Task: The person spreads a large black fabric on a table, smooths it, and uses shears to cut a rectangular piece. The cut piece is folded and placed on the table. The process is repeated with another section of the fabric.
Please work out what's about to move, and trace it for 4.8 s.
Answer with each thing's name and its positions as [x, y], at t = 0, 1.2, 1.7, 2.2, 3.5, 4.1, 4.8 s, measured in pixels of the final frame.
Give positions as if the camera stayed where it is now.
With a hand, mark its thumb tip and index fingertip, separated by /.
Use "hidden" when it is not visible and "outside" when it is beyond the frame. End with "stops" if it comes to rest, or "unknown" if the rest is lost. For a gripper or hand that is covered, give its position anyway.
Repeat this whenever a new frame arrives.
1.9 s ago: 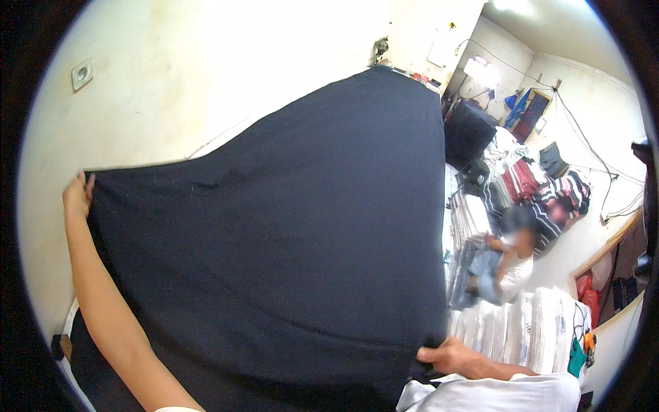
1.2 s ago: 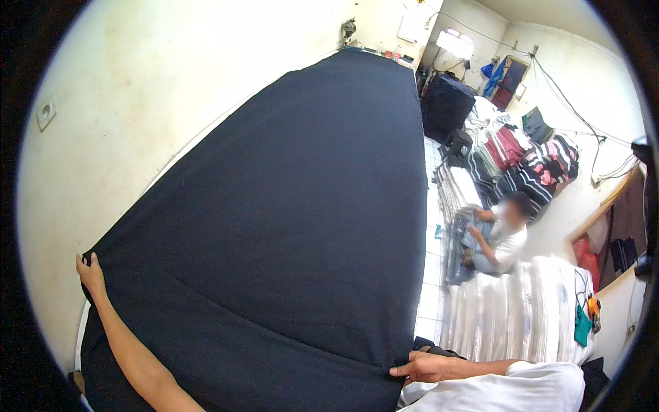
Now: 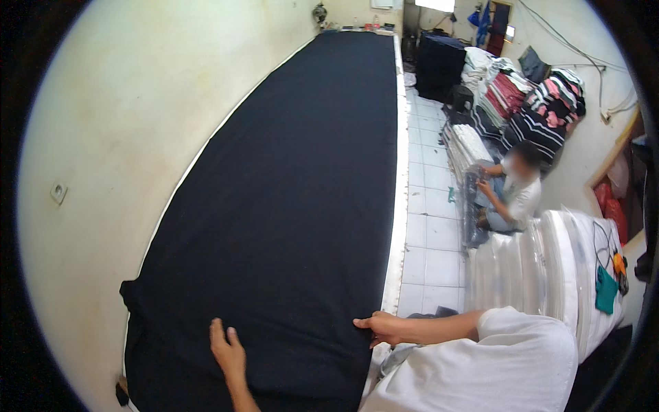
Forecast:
large black fabric: [283, 216] outside outside outside hidden outside outside
left hand: [230, 329]/[218, 319] outside outside outside unknown
right hand: [353, 320]/[354, 331] outside outside outside unknown

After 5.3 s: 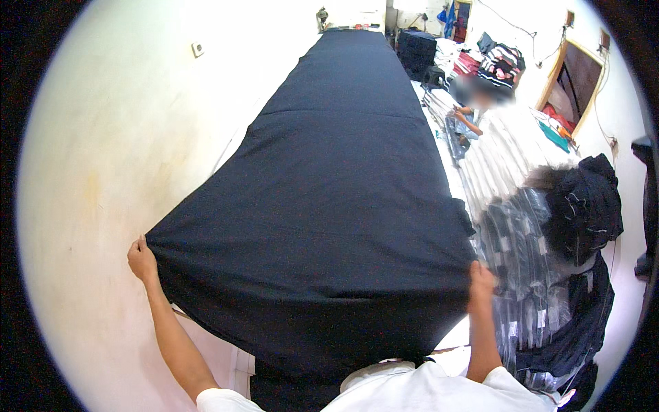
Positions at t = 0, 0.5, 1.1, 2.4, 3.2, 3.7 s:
large black fabric: [335, 191] [328, 198] [326, 199] [377, 193] [315, 217] [324, 198]
left hand: [140, 236]/[142, 243] [157, 262]/[158, 269] [183, 287]/[183, 295] [431, 346]/[427, 334] [214, 322]/[207, 318] [185, 295]/[183, 298]
right hand: [474, 262]/[468, 267] [468, 276]/[467, 289] [460, 288]/[458, 295] [431, 265]/[427, 266] [445, 306]/[444, 303] [462, 299]/[458, 299]

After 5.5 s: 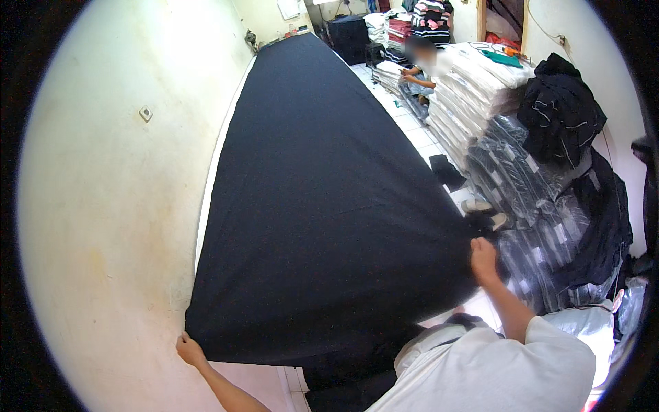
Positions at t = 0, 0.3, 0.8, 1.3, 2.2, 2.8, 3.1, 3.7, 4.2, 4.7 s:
large black fabric: [314, 196] [315, 199] [326, 191] [350, 166] [347, 160] [327, 163] [326, 132] [321, 143] [313, 223] [313, 223]
left hand: [179, 329]/[182, 333] [201, 335]/[204, 340] [273, 294]/[257, 289] [451, 251]/[432, 242] [445, 237]/[442, 224] [444, 233]/[438, 231] [444, 235]/[445, 236] [446, 224]/[443, 226] [296, 287]/[283, 296] [302, 297]/[291, 308]
right hand: [474, 239]/[476, 247] [464, 249]/[466, 255] [453, 224]/[458, 224] [431, 219]/[433, 222] [415, 161]/[404, 162] [376, 124]/[377, 131] [373, 118]/[376, 123] [354, 98]/[352, 91] [304, 160]/[288, 157] [221, 231]/[212, 226]

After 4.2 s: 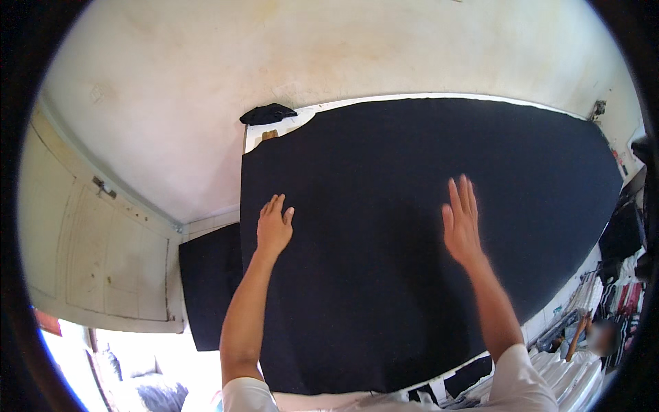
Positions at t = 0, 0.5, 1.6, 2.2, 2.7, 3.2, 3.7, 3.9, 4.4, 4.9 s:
large black fabric: [412, 221] [412, 221] [412, 221] [495, 260] [501, 254] [418, 170] stops
black-handled tailor's shears: hidden hidden hidden hidden hidden outside [426, 339] [426, 337] [426, 337] hidden
left hand: [291, 213]/[282, 200] [290, 220]/[282, 209] [368, 387]/[367, 366] [339, 386]/[349, 385] [348, 384]/[349, 382] [335, 343]/[330, 328] [342, 335]/[331, 318] [393, 353]/[388, 332] [514, 299]/[516, 274] [529, 304]/[527, 298]
right hand: [450, 206]/[455, 182] [362, 119]/[369, 108] [460, 312]/[471, 294] [395, 378]/[399, 365] [432, 345]/[434, 343] outside [434, 347]/[438, 335] [487, 309]/[501, 292] [557, 242]/[567, 235] [582, 235]/[588, 229]

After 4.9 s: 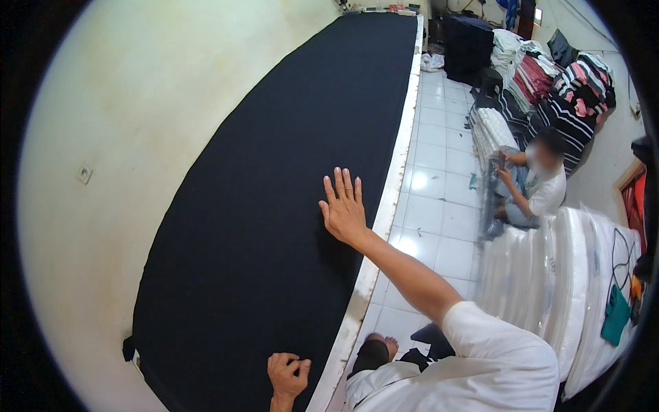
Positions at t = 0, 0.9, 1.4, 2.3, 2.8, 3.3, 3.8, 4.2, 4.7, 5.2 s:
large black fabric: [278, 196] [278, 196] [278, 196] [366, 45] [376, 42] [344, 91] stops
left hand: [307, 362]/[304, 357] [394, 122]/[386, 118] [404, 98]/[393, 93] [405, 57]/[406, 60] [400, 64]/[395, 67] [399, 42]/[394, 47] [398, 50]/[388, 49] [398, 49]/[388, 49] [398, 36]/[388, 34] [407, 32]/[402, 32]
right hand: [326, 206]/[333, 183] [375, 82]/[376, 71] [402, 54]/[405, 53] [406, 52]/[406, 54] [404, 36]/[403, 39] [405, 36]/[402, 38] [397, 40]/[390, 37] [400, 33]/[397, 29] [384, 24]/[380, 21] [330, 30]/[325, 30]

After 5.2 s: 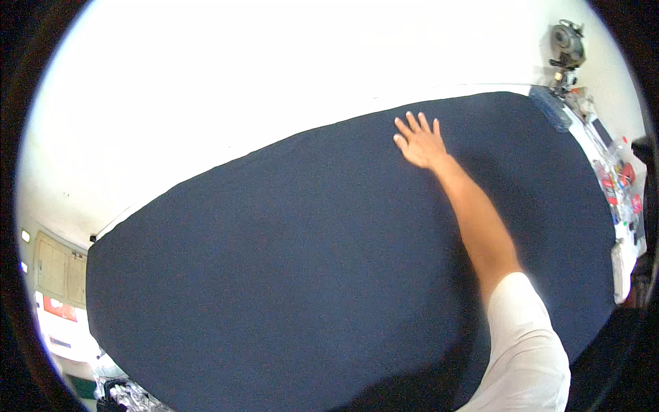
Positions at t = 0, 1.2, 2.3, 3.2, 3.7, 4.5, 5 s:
left hand: [458, 409]/[470, 388] outside/[215, 405] outside [127, 390]/[123, 386] [115, 377]/[114, 375] [94, 335]/[92, 329] [96, 332]/[94, 328]
right hand: [397, 137]/[399, 121] [209, 186]/[214, 171] [177, 407]/[162, 393] [108, 355]/[102, 345] [101, 344]/[99, 338] [94, 329]/[93, 325] [95, 343]/[96, 341]

